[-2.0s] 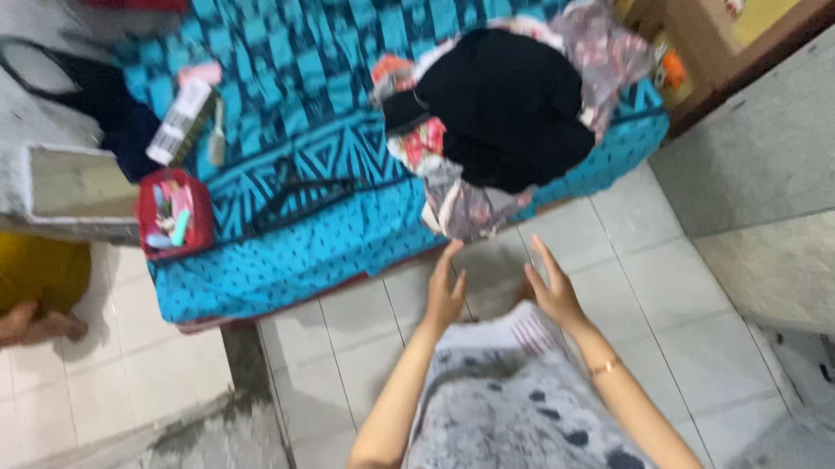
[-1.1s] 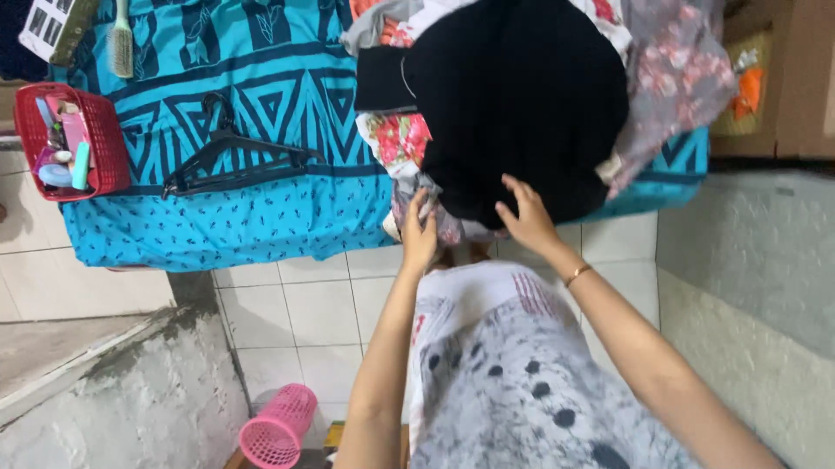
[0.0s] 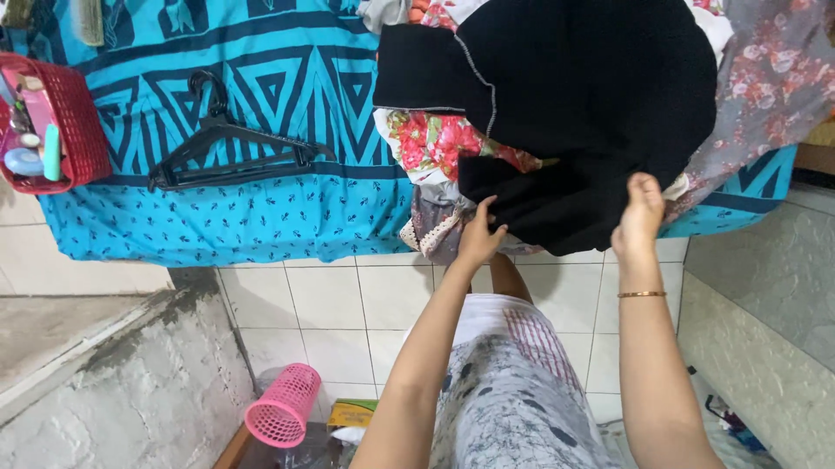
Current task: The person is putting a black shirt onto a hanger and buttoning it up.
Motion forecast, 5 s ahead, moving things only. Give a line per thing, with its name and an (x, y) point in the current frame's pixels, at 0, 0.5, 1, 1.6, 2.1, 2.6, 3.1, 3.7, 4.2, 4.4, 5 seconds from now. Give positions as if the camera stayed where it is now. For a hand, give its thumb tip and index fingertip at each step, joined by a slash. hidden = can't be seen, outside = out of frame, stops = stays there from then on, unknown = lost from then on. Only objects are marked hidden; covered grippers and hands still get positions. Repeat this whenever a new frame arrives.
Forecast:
black shirt: (581, 111) (582, 121) (593, 113) (594, 111) (563, 115) (578, 112) (591, 116) (593, 124) (603, 128) (605, 127) (608, 133)
left hand: (504, 228)/(491, 195) (486, 215)/(485, 197) (492, 146)/(483, 137) (468, 121)/(462, 122) (398, 163)/(404, 168) (460, 132)/(442, 106) (574, 239)/(582, 211) (498, 192)/(500, 185) (453, 168)/(456, 151) (490, 192)/(484, 167) (541, 214)/(553, 192)
right hand: (634, 176)/(631, 179) (719, 184)/(713, 182) (545, 221)/(567, 201) (535, 241)/(556, 212) (553, 234)/(563, 208) (534, 223)/(549, 190) (571, 200)/(627, 161) (565, 211)/(565, 199) (566, 230)/(577, 216) (581, 221)/(598, 198) (656, 210)/(680, 177)

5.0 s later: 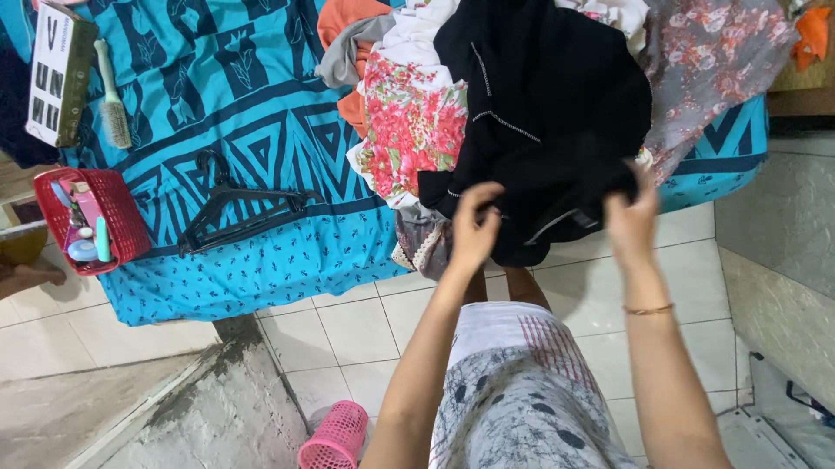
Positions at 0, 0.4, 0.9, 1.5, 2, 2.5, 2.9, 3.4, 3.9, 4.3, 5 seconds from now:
black shirt: (545, 130) (560, 133) (561, 136) (576, 130) (610, 143) (640, 133) (635, 147) (630, 144) (616, 143) (576, 151) (525, 157)
left hand: (496, 216)/(501, 194) (476, 186)/(455, 162) (485, 188)/(466, 168) (523, 203)/(511, 185) (526, 184)/(520, 173) (581, 193)/(589, 155) (566, 158)/(567, 141) (606, 111)/(585, 107) (563, 110)/(558, 95) (494, 150)/(498, 126) (340, 178)/(342, 160)
right hand: (611, 193)/(626, 158) (695, 155)/(775, 136) (511, 189)/(550, 148) (608, 144)/(617, 141) (715, 151)/(748, 125) (602, 153)/(627, 129) (673, 193)/(660, 184) (611, 208)/(608, 221) (624, 173)/(688, 133) (607, 179)/(649, 113) (713, 113)/(706, 103)

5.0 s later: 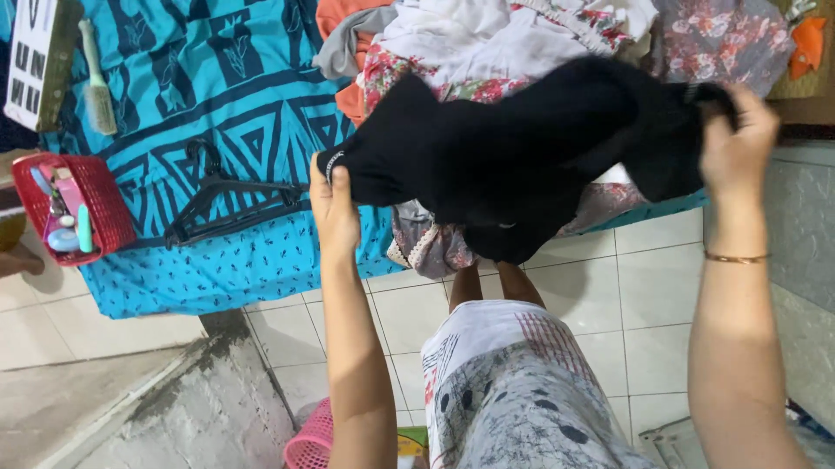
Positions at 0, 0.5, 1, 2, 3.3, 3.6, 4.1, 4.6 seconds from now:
black shirt: (528, 150) (491, 128) (499, 122) (519, 98) (503, 97) (499, 99) (501, 108) (500, 105)
left hand: (342, 166)/(344, 148) (271, 211)/(270, 179) (330, 86)/(325, 55) (470, 172)/(467, 175) (443, 170)/(464, 143) (441, 199)/(455, 169) (465, 274)/(465, 257) (465, 203)/(442, 185)
right hand: (712, 112)/(706, 101) outside/(827, 74) (734, 37)/(728, 39) (524, 160)/(522, 152) (520, 251)/(517, 245) (539, 212)/(539, 192) (491, 200)/(496, 171) (510, 200)/(514, 195)

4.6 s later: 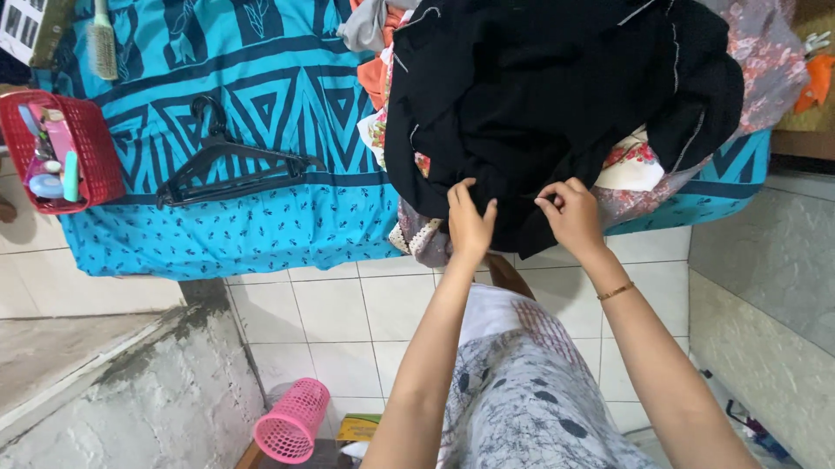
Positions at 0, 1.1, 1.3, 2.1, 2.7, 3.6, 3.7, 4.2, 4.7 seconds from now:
black shirt: (541, 104) (534, 115) (534, 114) (550, 131) (546, 128) (552, 136) (554, 136) (548, 137) (568, 131)
left hand: (492, 200)/(472, 179) (440, 225)/(434, 209) (489, 201)/(482, 179) (386, 233)/(381, 222) (445, 188)/(449, 169) (481, 199)/(457, 191) (482, 189)/(452, 179) (473, 247)/(466, 245) (522, 211)/(523, 203)
right hand: (537, 202)/(543, 197) (567, 187)/(576, 172) (529, 187)/(531, 174) (705, 196)/(714, 184) (577, 181)/(580, 173) (586, 198)/(610, 170) (594, 189)/(637, 157) (589, 244)/(607, 242) (611, 174)/(658, 148)

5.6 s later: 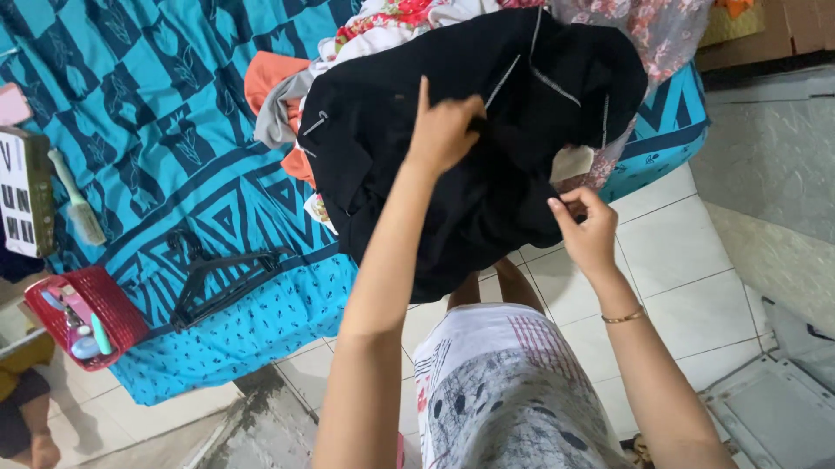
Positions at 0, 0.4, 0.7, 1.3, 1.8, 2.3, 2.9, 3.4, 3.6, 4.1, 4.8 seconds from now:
black shirt: (470, 143) (473, 131) (462, 130) (450, 142) (450, 156) (445, 166) (452, 144) (452, 143) (454, 141) (448, 164) (444, 170)
right hand: (551, 201)/(560, 204) (549, 214)/(560, 219) (527, 227)/(533, 220) (503, 139)/(526, 107) (588, 84)/(593, 85) (558, 131)/(558, 122) (553, 112)/(571, 99) (543, 150)/(549, 131) (551, 146)/(554, 134) (519, 174)/(526, 158) (543, 193)/(550, 192)

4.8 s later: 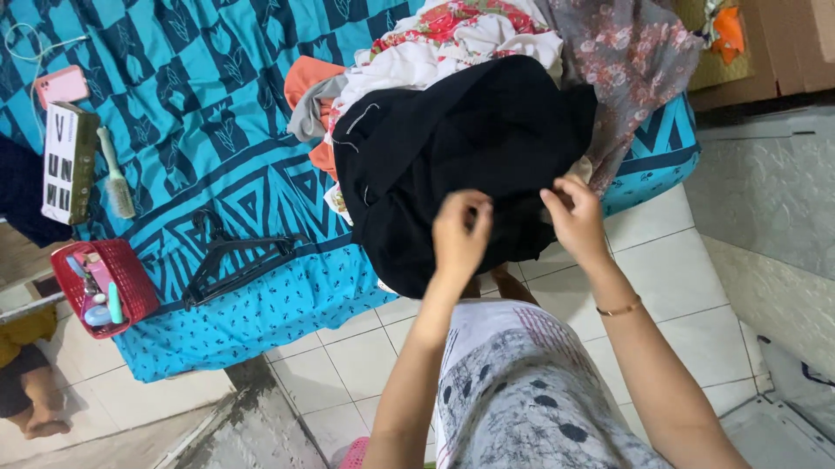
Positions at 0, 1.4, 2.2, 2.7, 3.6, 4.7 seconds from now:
black shirt: (457, 163) (462, 213) (468, 241) (472, 232) (468, 236) (470, 252)
left hand: (480, 203)/(476, 198) (521, 232)/(517, 221) (566, 212)/(569, 182) (549, 249)/(557, 239) (519, 230)/(508, 225) (520, 247)/(530, 236)
right hand: (545, 192)/(551, 191) (557, 211)/(547, 225) (543, 226)/(558, 217) (570, 199)/(567, 208) (567, 207)/(565, 219) (564, 219)/(557, 228)

